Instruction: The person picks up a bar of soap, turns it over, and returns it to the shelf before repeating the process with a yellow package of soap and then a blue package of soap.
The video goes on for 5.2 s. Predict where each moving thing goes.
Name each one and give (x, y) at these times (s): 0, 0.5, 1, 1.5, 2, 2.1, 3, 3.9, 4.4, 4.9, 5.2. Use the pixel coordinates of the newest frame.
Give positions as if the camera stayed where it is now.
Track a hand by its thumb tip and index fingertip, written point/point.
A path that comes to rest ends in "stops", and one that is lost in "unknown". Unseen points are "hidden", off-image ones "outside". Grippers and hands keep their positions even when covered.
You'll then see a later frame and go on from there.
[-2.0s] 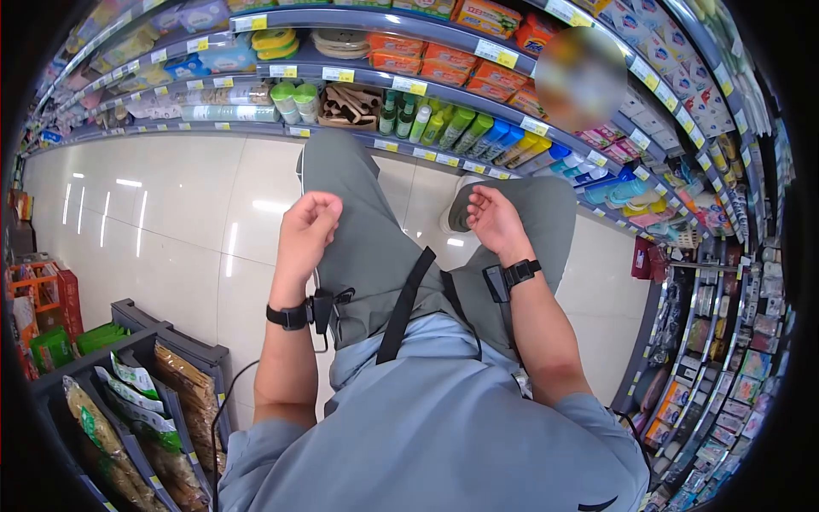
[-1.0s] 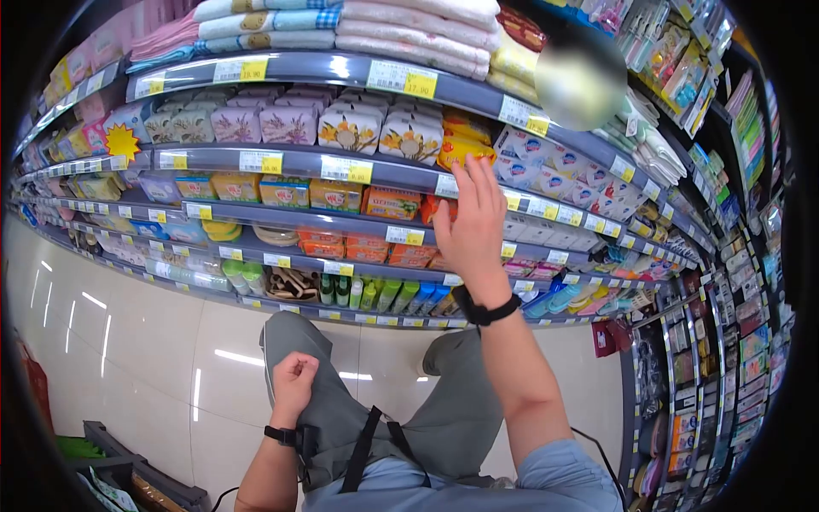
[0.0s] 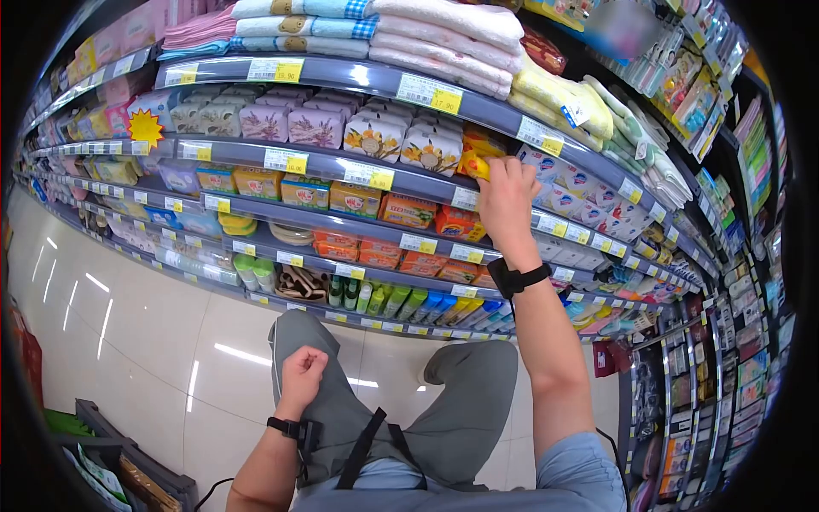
yellow sulfur soap packet: (480, 164) (426, 326) (412, 373) (411, 370) (393, 359) (393, 358) (396, 358) (401, 361) stops
left hand: (323, 356)/(323, 361) (336, 362)/(333, 356) (407, 383)/(406, 374) (408, 370)/(405, 364) (389, 359)/(395, 352) (388, 359)/(396, 351) (386, 360)/(395, 348) (390, 350)/(393, 352) (383, 347)/(383, 360) (377, 344)/(376, 355) (380, 344)/(378, 354)
right hand: (483, 180)/(490, 163) (429, 340)/(438, 321) (417, 375)/(421, 360) (418, 372)/(419, 363) (402, 376)/(405, 363) (410, 370)/(416, 357) (404, 373)/(410, 354) (425, 351)/(419, 362) stops

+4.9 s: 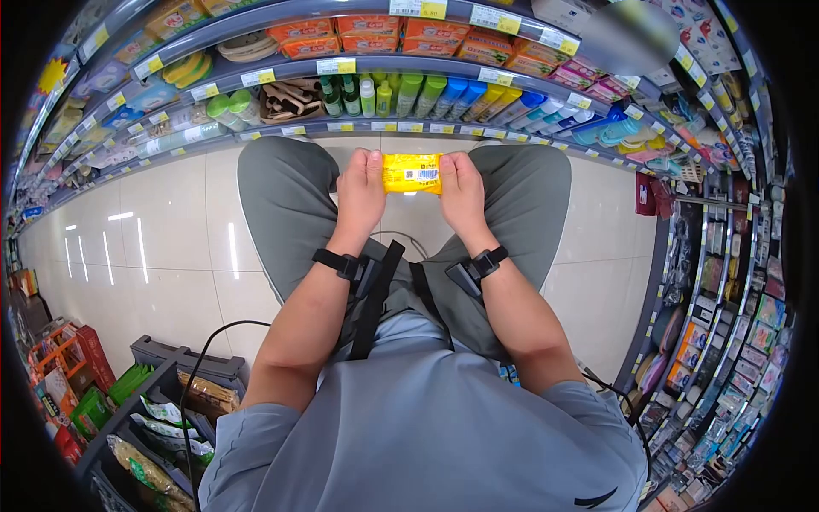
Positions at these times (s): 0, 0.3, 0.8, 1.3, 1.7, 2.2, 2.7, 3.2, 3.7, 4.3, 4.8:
left hand: (376, 153)/(378, 168) (378, 153)/(380, 167) (380, 153)/(389, 172) (377, 153)/(389, 169) (378, 154)/(388, 170) (406, 168)/(403, 169) (398, 170)/(382, 155) (400, 165)/(407, 160) (400, 166)/(404, 165) (402, 165)/(404, 162) (390, 158)/(402, 159)
right hand: (445, 157)/(442, 165) (447, 157)/(443, 165) (445, 158)/(440, 169) (429, 163)/(418, 178) (420, 168)/(413, 177) (425, 164)/(419, 173) (420, 167)/(420, 172) (427, 162)/(423, 162) (428, 163)/(417, 169) (417, 170)/(412, 172) (419, 169)/(415, 169)

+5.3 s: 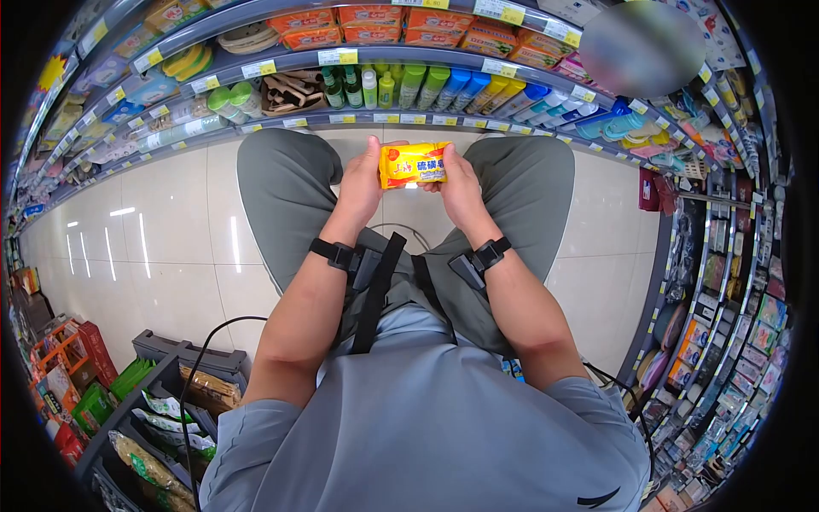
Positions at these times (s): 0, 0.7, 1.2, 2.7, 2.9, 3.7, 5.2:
yellow sulfur soap packet: (413, 164) (415, 169) (414, 169) (415, 169) (414, 169) (396, 110) outside
left hand: (370, 136)/(406, 146) (385, 144)/(403, 153) (387, 145)/(393, 158) (384, 142)/(399, 159) (384, 142)/(398, 160) (399, 128)/(382, 103) unknown
right hand: (450, 144)/(424, 159) (447, 145)/(424, 167) (445, 146)/(431, 172) (450, 144)/(435, 171) (450, 144)/(434, 172) (452, 148)/(427, 163) unknown

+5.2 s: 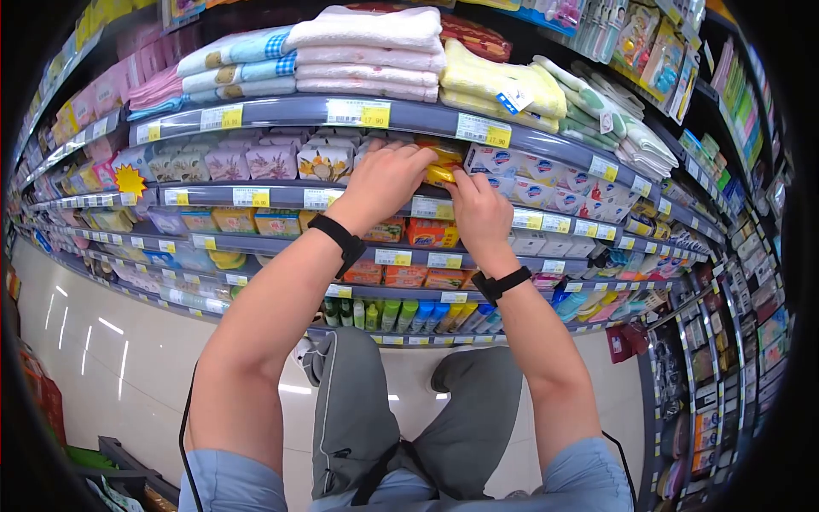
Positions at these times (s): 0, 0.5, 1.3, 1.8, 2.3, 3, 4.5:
white and blue Safeguard soap box: (494, 160) (494, 160) (494, 160) (494, 160) (496, 158) (433, 338) (392, 356)
left hand: (422, 172)/(428, 160) (420, 175)/(427, 159) (420, 179)/(425, 163) (427, 183)/(425, 161) (485, 164)/(469, 150) (417, 342)/(416, 323) (367, 342)/(373, 347)
right hand: (452, 187)/(458, 174) (454, 180)/(457, 171) (453, 204)/(450, 170) (430, 280)/(435, 249) (422, 343)/(424, 337) (469, 342)/(450, 325) (399, 350)/(391, 345)

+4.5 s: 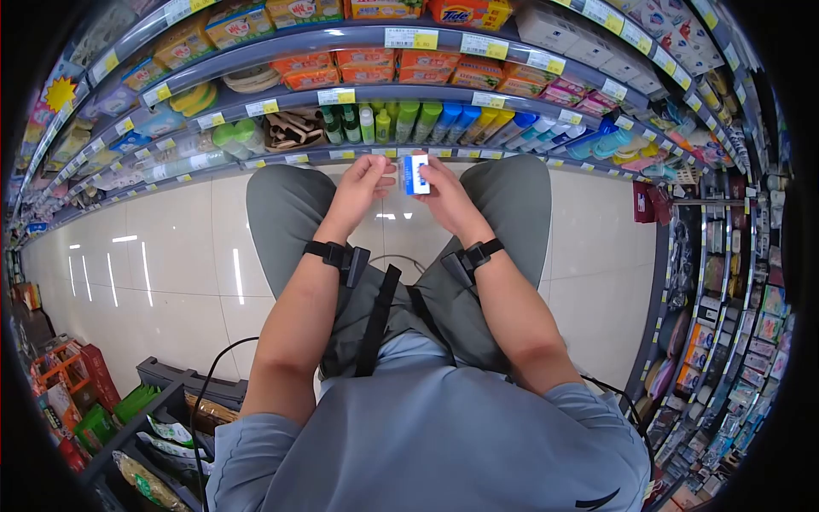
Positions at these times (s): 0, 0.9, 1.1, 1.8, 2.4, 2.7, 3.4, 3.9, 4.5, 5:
left hand: (380, 157)/(387, 163) (392, 175)/(383, 158) (388, 172)/(382, 157) (379, 167)/(380, 159) (379, 166)/(379, 160) (379, 167)/(378, 161) (379, 167)/(378, 162) (380, 166)/(379, 161) (387, 169)/(381, 171) (400, 174)/(402, 176)
right hand: (424, 165)/(412, 158) (427, 165)/(430, 149) (430, 166)/(432, 154) (436, 161)/(429, 158) (433, 162)/(429, 159) (434, 162)/(429, 160) (433, 163)/(428, 160) (434, 162)/(428, 159) (429, 164)/(429, 157) (414, 175)/(408, 172)

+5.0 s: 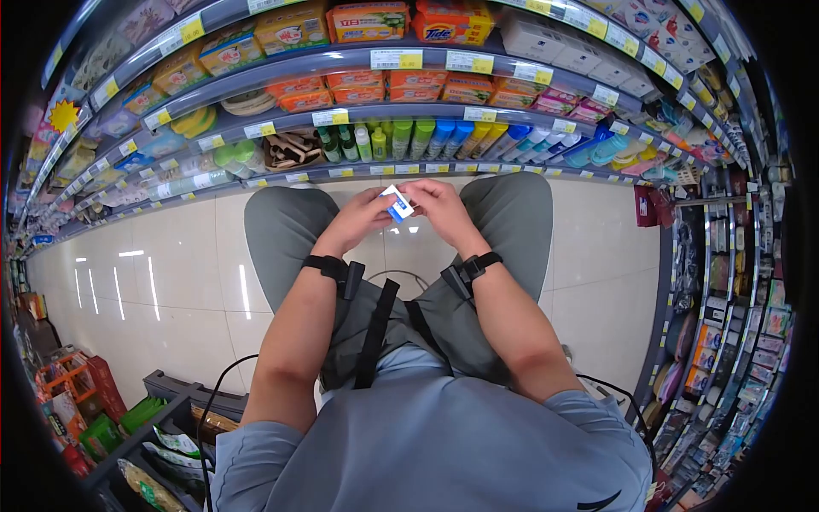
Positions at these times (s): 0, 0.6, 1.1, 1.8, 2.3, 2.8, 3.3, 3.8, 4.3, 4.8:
white and blue Safeguard soap box: (397, 204) (397, 201) (314, 135) outside outside outside outside outside outside hidden
left hand: (391, 194)/(395, 194) (385, 205)/(395, 184) (311, 153)/(303, 112) outside outside outside outside outside outside (499, 78)/(507, 66)
right hand: (405, 194)/(399, 191) (410, 194)/(409, 191) (431, 179)/(430, 177) (440, 180)/(442, 175) (446, 179)/(448, 173) (441, 180)/(443, 175) (436, 181)/(439, 176) (435, 184)/(437, 176) stops

